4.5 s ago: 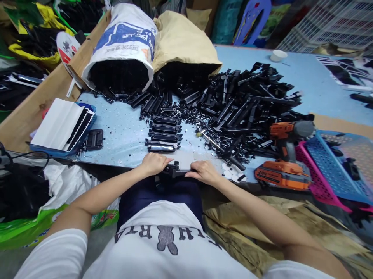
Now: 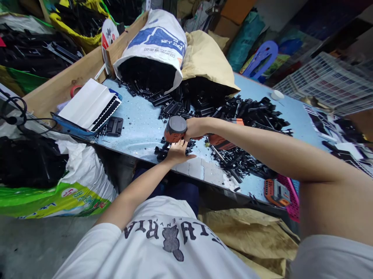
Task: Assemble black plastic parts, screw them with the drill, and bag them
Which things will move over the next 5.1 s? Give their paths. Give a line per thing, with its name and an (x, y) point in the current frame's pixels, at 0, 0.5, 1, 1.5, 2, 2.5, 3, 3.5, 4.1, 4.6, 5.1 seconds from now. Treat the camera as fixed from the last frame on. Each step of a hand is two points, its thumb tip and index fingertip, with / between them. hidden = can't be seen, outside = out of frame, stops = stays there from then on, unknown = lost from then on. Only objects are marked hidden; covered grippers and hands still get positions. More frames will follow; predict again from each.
orange cordless drill: (197, 133) (195, 142) (205, 143) (232, 122) (233, 126) (233, 134) (230, 144) (227, 154) (226, 155) (282, 185) (283, 180)
left hand: (196, 157)/(187, 141) (195, 156)/(188, 144) (192, 156)/(184, 143) (187, 133)/(186, 125) (186, 133)/(186, 125) (195, 152)/(188, 140) (185, 165)/(183, 147) (183, 163)/(183, 147) (183, 163)/(183, 147) (188, 161)/(184, 158) (188, 161)/(188, 160)
right hand: (188, 141)/(191, 141) (184, 151)/(185, 148) (192, 150)/(192, 146) (212, 124)/(218, 124) (217, 131)/(218, 131) (217, 140)/(221, 139) (216, 150)/(216, 147) (213, 157)/(210, 152) (211, 161)/(211, 159) (259, 167)/(261, 166) unknown

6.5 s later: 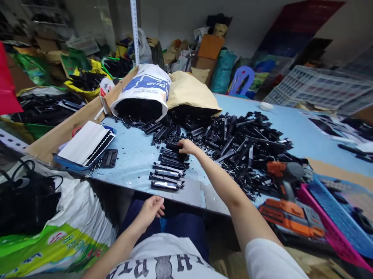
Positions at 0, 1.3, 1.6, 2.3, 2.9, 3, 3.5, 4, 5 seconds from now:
bunch of assembled black plastic parts: (171, 165) (17, 201) (20, 202) hidden hidden hidden hidden hidden hidden
green and white woven sack: (52, 225) (52, 225) (52, 225) (45, 230) (30, 229) (31, 230) (22, 230) (8, 243) (53, 223)
right hand: (179, 152)/(177, 149) (3, 204)/(17, 188) (17, 197)/(29, 181) (69, 189)/(77, 188) (73, 186)/(82, 192) (72, 184)/(81, 191) (52, 216)/(61, 200) (48, 217)/(52, 214) (195, 191)/(198, 181)

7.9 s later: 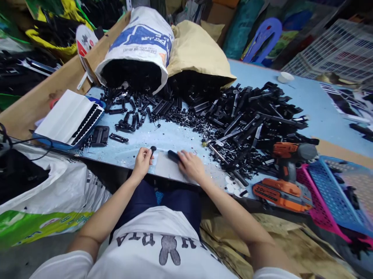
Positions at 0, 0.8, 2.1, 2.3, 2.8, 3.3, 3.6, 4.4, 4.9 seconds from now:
black plastic channel piece: (174, 157) (171, 156) (180, 159) (179, 158) (175, 159) (177, 162) (179, 168) (183, 180) (173, 190)
black plastic hinge arm: (152, 153) (165, 157) (177, 159) (179, 159) (172, 164) (175, 166) (178, 170) (182, 180) (175, 190)
left hand: (151, 150)/(149, 154) (168, 157)/(170, 150) (176, 164)/(178, 152) (175, 164)/(178, 151) (175, 156)/(178, 155) (176, 164)/(177, 171) (175, 169)/(172, 177) (181, 182)/(174, 186) (173, 189)/(160, 193)
right hand: (180, 163)/(177, 154) (173, 162)/(170, 149) (181, 165)/(184, 146) (180, 165)/(186, 146) (183, 160)/(185, 145) (186, 162)/(184, 147) (185, 173)/(182, 158) (186, 183)/(188, 176) (188, 204)/(197, 193)

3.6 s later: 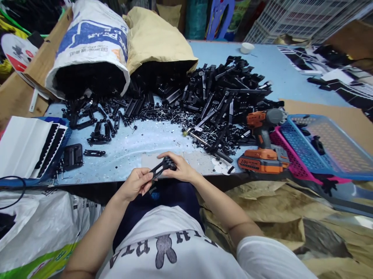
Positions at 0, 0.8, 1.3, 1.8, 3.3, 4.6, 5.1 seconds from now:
black plastic channel piece: (163, 167) (169, 178) (166, 190) (168, 192) hidden hidden hidden
black plastic hinge arm: (157, 171) (162, 181) (159, 192) (160, 193) hidden hidden hidden
black plastic hinge arm: hidden hidden hidden hidden (107, 132) (151, 150) (151, 153)
left hand: (153, 173)/(154, 180) (160, 185)/(156, 190) (155, 194)/(145, 200) (161, 195)/(157, 197) (116, 138)/(112, 137) (152, 153)/(153, 145) (149, 156)/(151, 148)
right hand: (163, 173)/(159, 157) (164, 184)/(168, 175) (174, 202)/(183, 188) (176, 201)/(170, 191) unknown

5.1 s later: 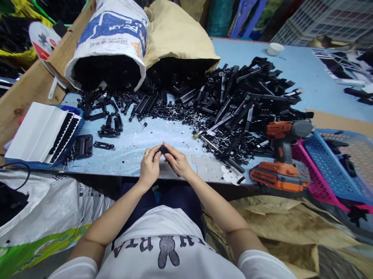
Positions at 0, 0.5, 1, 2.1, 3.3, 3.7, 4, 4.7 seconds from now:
black plastic channel piece: (165, 150) (168, 161) (164, 163) (163, 158) (163, 160) (163, 161) (163, 159) (163, 163)
black plastic hinge arm: (160, 152) (157, 165) (152, 175) (152, 168) (152, 170) (152, 171) hidden hidden
long black plastic strip: hidden (225, 112) (172, 173) (177, 165) (177, 168) (177, 168) (186, 164) (187, 162)
left hand: (158, 155)/(160, 147) (162, 163)/(165, 159) (169, 166)/(170, 161) (163, 138)/(160, 133) (149, 161)/(154, 158) (149, 163)/(153, 157) (172, 171)/(171, 157) (175, 168)/(172, 157)
right hand: (168, 154)/(165, 141) (222, 123)/(216, 123) (179, 176)/(182, 171) (181, 163)/(184, 157) (179, 157)/(179, 156) (178, 158)/(175, 155) (179, 163)/(174, 158) (178, 166)/(175, 157)

